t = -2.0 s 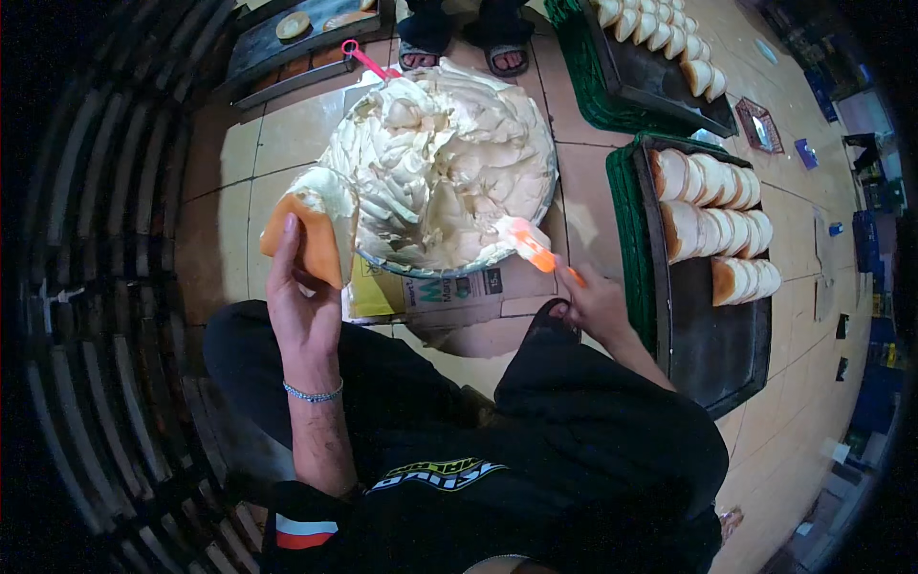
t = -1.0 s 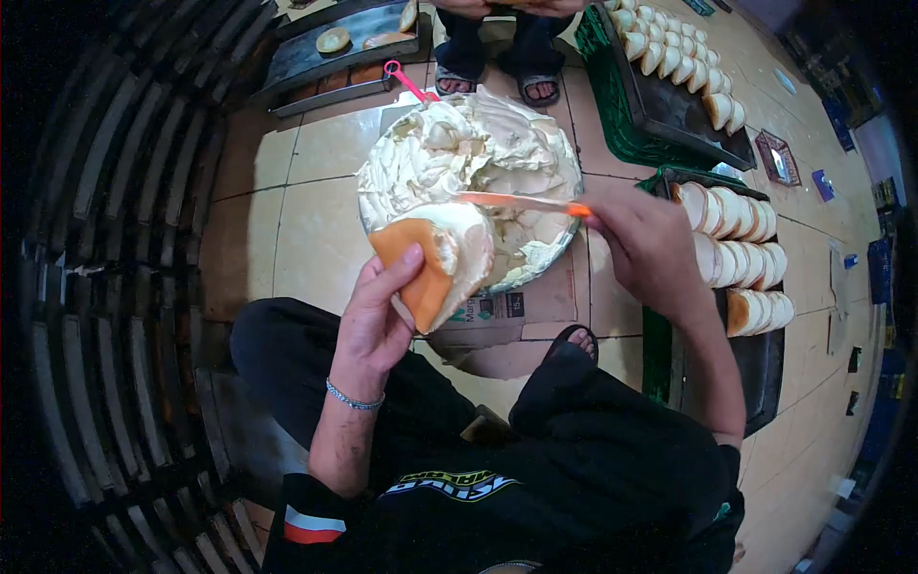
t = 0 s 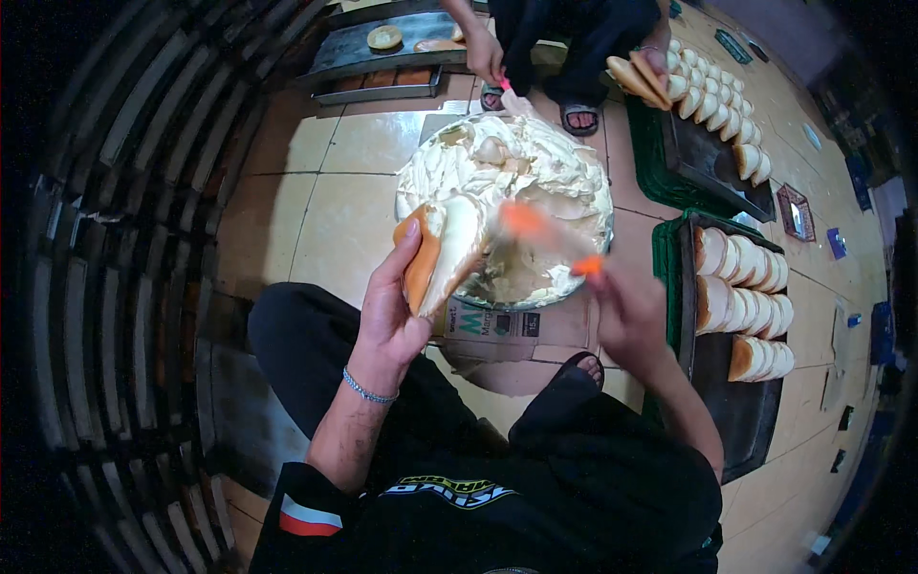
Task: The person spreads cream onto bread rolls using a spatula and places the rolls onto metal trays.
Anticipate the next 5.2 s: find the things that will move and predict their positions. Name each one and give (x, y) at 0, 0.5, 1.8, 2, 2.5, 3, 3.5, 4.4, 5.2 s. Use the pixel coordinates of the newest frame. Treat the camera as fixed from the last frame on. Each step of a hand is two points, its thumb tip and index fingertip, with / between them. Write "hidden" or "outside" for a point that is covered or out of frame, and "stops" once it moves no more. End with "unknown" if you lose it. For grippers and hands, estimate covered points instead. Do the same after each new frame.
orange spatula: (556, 243) (544, 249) (554, 228) (577, 232) (603, 229) stops
bread roll: (442, 254) (451, 268) (464, 248) (437, 248) (600, 289) (735, 364) (733, 348) hidden hidden
empty metal baking tray: (247, 416) (247, 416) (247, 416) (247, 416) hidden hidden hidden (295, 452) outside
left hand: (400, 227)/(434, 213) (405, 238)/(439, 224) (486, 271)/(459, 233) (466, 254)/(439, 218) (587, 297)/(581, 270) (506, 273)/(495, 245) (226, 365)/(220, 360) (320, 535)/(309, 528) outside
right hand: (582, 289)/(573, 275) (582, 278)/(576, 263) (584, 273)/(587, 262) (608, 236)/(618, 234) (603, 340)/(657, 259) (723, 373)/(758, 377) (725, 357)/(757, 359) (599, 1)/outside (384, 196)/(354, 199)

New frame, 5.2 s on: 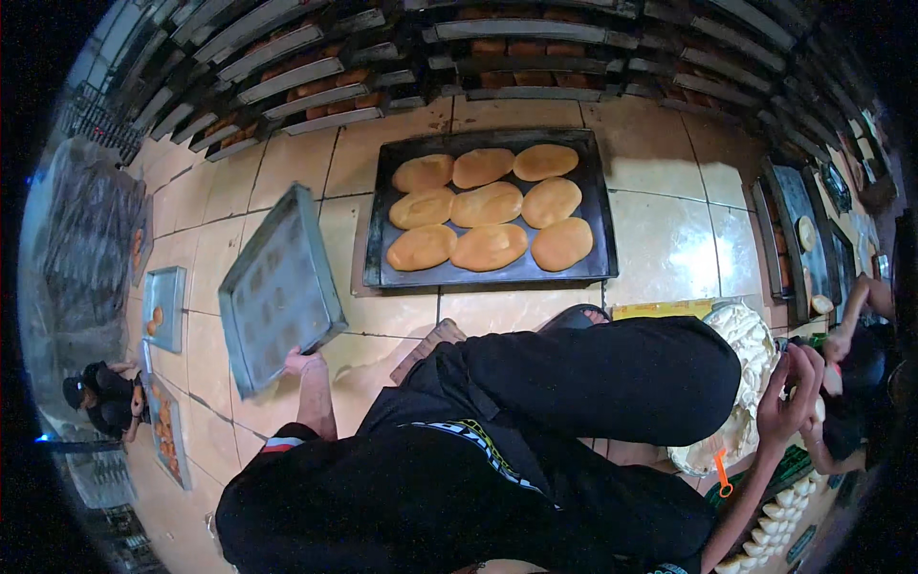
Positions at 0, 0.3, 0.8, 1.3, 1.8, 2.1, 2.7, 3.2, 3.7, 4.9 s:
orange spatula: (720, 466) (720, 466) (720, 466) (720, 466) (720, 466) (720, 466) (720, 466) (720, 466) (720, 466) (685, 462)
bread roll: (561, 244) (561, 244) (561, 244) (561, 227) (607, 200) (634, 185) (816, 307) (846, 430) (828, 426) (810, 399)
empty metal baking tray: (280, 293) (287, 306) (304, 268) (304, 268) (304, 268) (304, 268) hidden hidden hidden hidden
left hand: (295, 341)/(288, 348) (326, 296)/(318, 307) (444, 237)/(444, 229) (564, 231)/(550, 224) (589, 231)/(592, 234) (574, 213)/(579, 228) (793, 284)/(792, 288) (796, 381)/(813, 354) (789, 407)/(808, 353) (768, 322)/(765, 320)
right hand: (792, 360)/(797, 348) (789, 372)/(795, 359) (763, 383)/(765, 366) (737, 409)/(739, 395) (627, 252)/(616, 224) (637, 228)/(639, 210) (806, 340)/(833, 314) (780, 437)/(803, 425) (777, 433)/(792, 414) (685, 474)/(678, 480)

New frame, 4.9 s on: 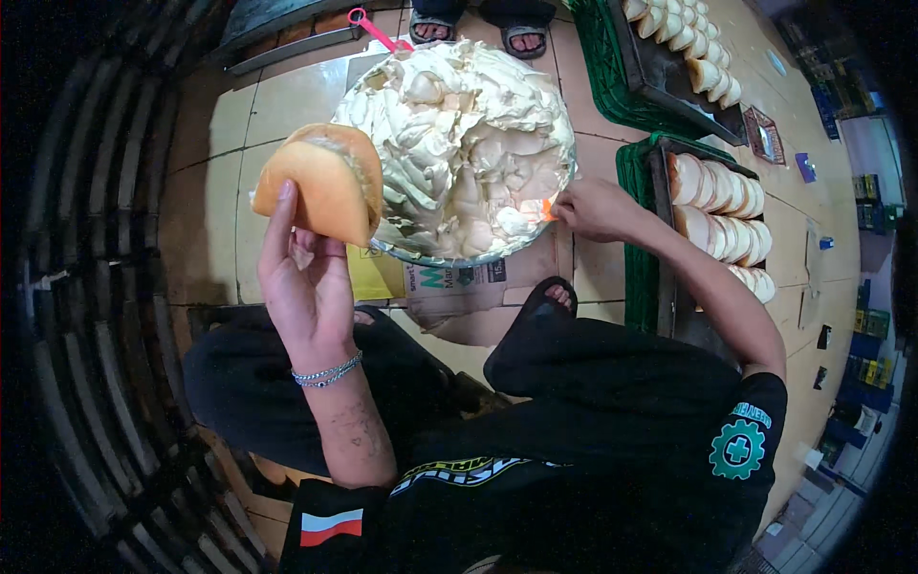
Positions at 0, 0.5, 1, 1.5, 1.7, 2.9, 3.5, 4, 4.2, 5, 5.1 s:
orange spatula: (542, 210) (535, 205) (555, 173) (510, 152) (557, 129) (444, 138) (497, 144) (549, 118) (531, 70) (535, 188) (534, 224)
bread roll: (321, 184) (331, 185) (347, 187) (432, 192) (410, 185) (384, 170) (400, 165) (345, 164) (407, 181) (367, 176) (376, 172)
left hand: (281, 194)/(292, 177) (287, 194)/(299, 177) (301, 191)/(321, 172) (353, 186)/(397, 152) (344, 188)/(385, 152) (347, 174)/(370, 150) (426, 179)/(367, 130) (387, 178)/(339, 141) (377, 192)/(384, 155) (333, 184)/(359, 158) (335, 182)/(359, 158)
right hand: (561, 209)/(569, 214) (551, 208)/(552, 225) (575, 181)/(565, 196) (565, 164)/(543, 130) (620, 137)/(598, 112) (529, 183)/(507, 145) (539, 180)/(510, 166) (615, 183)/(597, 149) (589, 103)/(577, 85) (575, 233)/(567, 202) (571, 259)/(562, 229)

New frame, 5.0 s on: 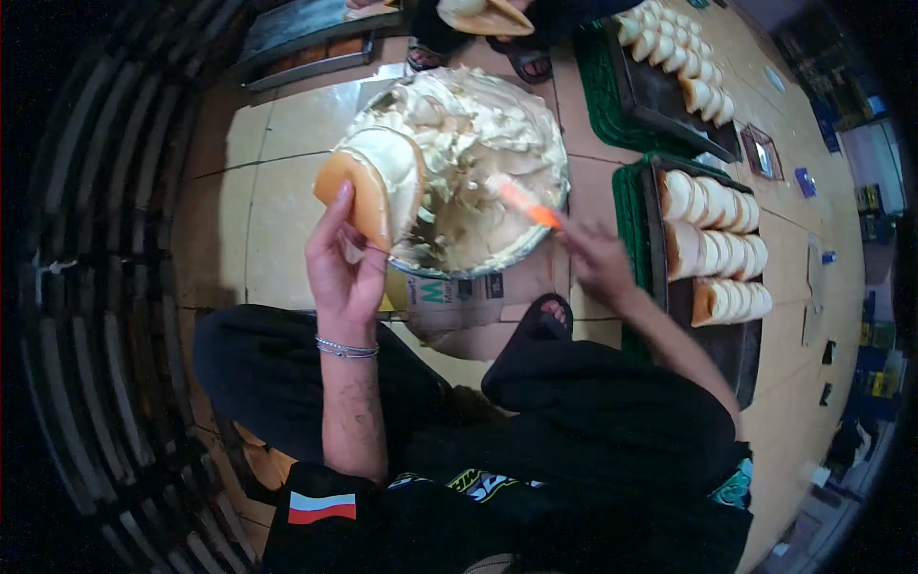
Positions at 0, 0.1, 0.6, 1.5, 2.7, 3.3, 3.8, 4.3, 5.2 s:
orange spatula: (528, 205) (529, 241) (553, 271) (477, 193) (458, 245) (516, 190) (557, 191) stops
bread roll: (372, 187) (380, 184) (402, 193) (391, 198) (392, 196) (404, 193) (640, 252) (691, 313) hidden
left hand: (340, 191)/(365, 170) (343, 190)/(365, 171) (367, 196)/(381, 184) (381, 193)/(387, 178) (386, 189)/(393, 175) (433, 219)/(407, 173) (598, 279)/(586, 223) (554, 267)/(551, 227) (316, 413)/(303, 431)
right hand: (566, 247)/(558, 217) (565, 275)/(555, 246) (574, 290)/(563, 294) (575, 227)/(534, 195) (528, 249)/(507, 235) (544, 192)/(538, 171) (640, 307)/(691, 248) (682, 330)/(724, 320) (718, 274)/(746, 267)

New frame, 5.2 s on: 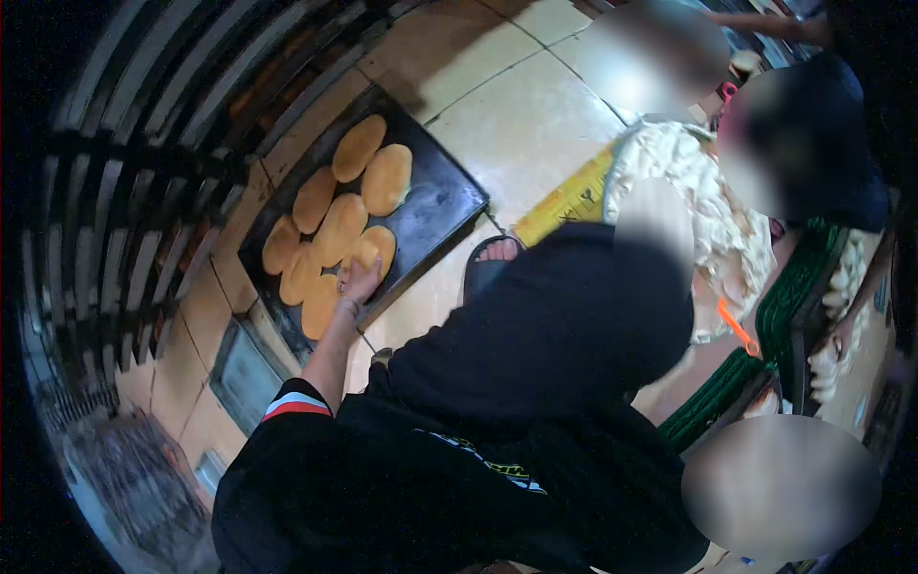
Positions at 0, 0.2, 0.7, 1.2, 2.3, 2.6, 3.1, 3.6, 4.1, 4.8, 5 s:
orange spatula: (736, 327) (736, 327) (736, 327) (736, 327) hidden hidden hidden hidden (700, 296) (717, 299) (715, 294)
bread roll: (386, 179) (386, 179) (397, 179) (404, 194) (813, 239) (809, 217) (809, 214) (777, 185) (698, 134) (711, 172) (700, 166)
left hand: (378, 257)/(346, 256) (386, 255)/(348, 244) (388, 164)/(387, 175) (396, 193)/(399, 182) (802, 228)/(800, 178) (773, 222)/(783, 161) (780, 223)/(781, 177) (769, 182)/(760, 152) (660, 98)/(675, 105) (684, 137)/(689, 141) (673, 130)/(679, 136)
right hand: (731, 477)/(747, 492) (778, 456)/(791, 468) (798, 444)/(813, 433) (797, 412)/(807, 396) (792, 322)/(818, 292) (769, 309)/(797, 282) (806, 256)/(823, 230) (806, 239)/(816, 217) (720, 330)/(723, 330) (731, 319)/(724, 329) (730, 315)/(718, 328)

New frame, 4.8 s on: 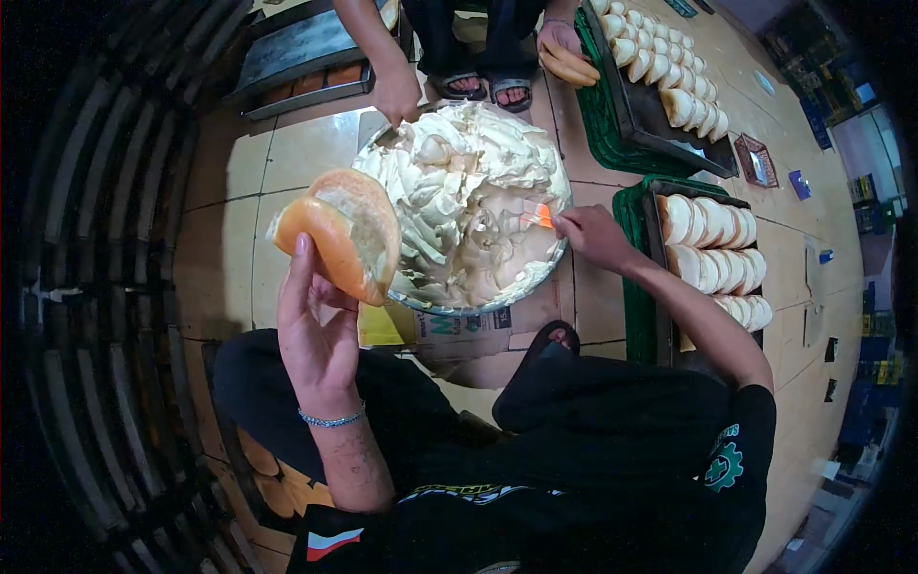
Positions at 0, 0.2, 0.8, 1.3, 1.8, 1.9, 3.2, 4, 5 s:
orange spatula: (536, 215) (528, 218) (576, 171) (504, 205) (561, 144) (532, 138) (567, 212) (568, 207) (564, 146)
bread roll: (339, 235) (332, 239) (377, 236) (446, 253) (406, 240) (407, 243) (351, 223) (374, 229) (392, 236)
left hand: (295, 249)/(316, 226) (290, 250)/(312, 229) (319, 242)/(353, 224) (367, 236)/(413, 206) (356, 242)/(385, 212) (367, 245)/(391, 214) (327, 235)/(335, 215) (340, 232)/(366, 214) (339, 239)/(374, 203)
right hand: (558, 220)/(565, 229) (549, 223)/(557, 238) (596, 194)/(581, 208) (546, 223)/(526, 187) (612, 171)/(597, 148) (602, 163)/(585, 143) (601, 214)/(604, 217) (589, 218)/(581, 218) (608, 184)/(589, 158)

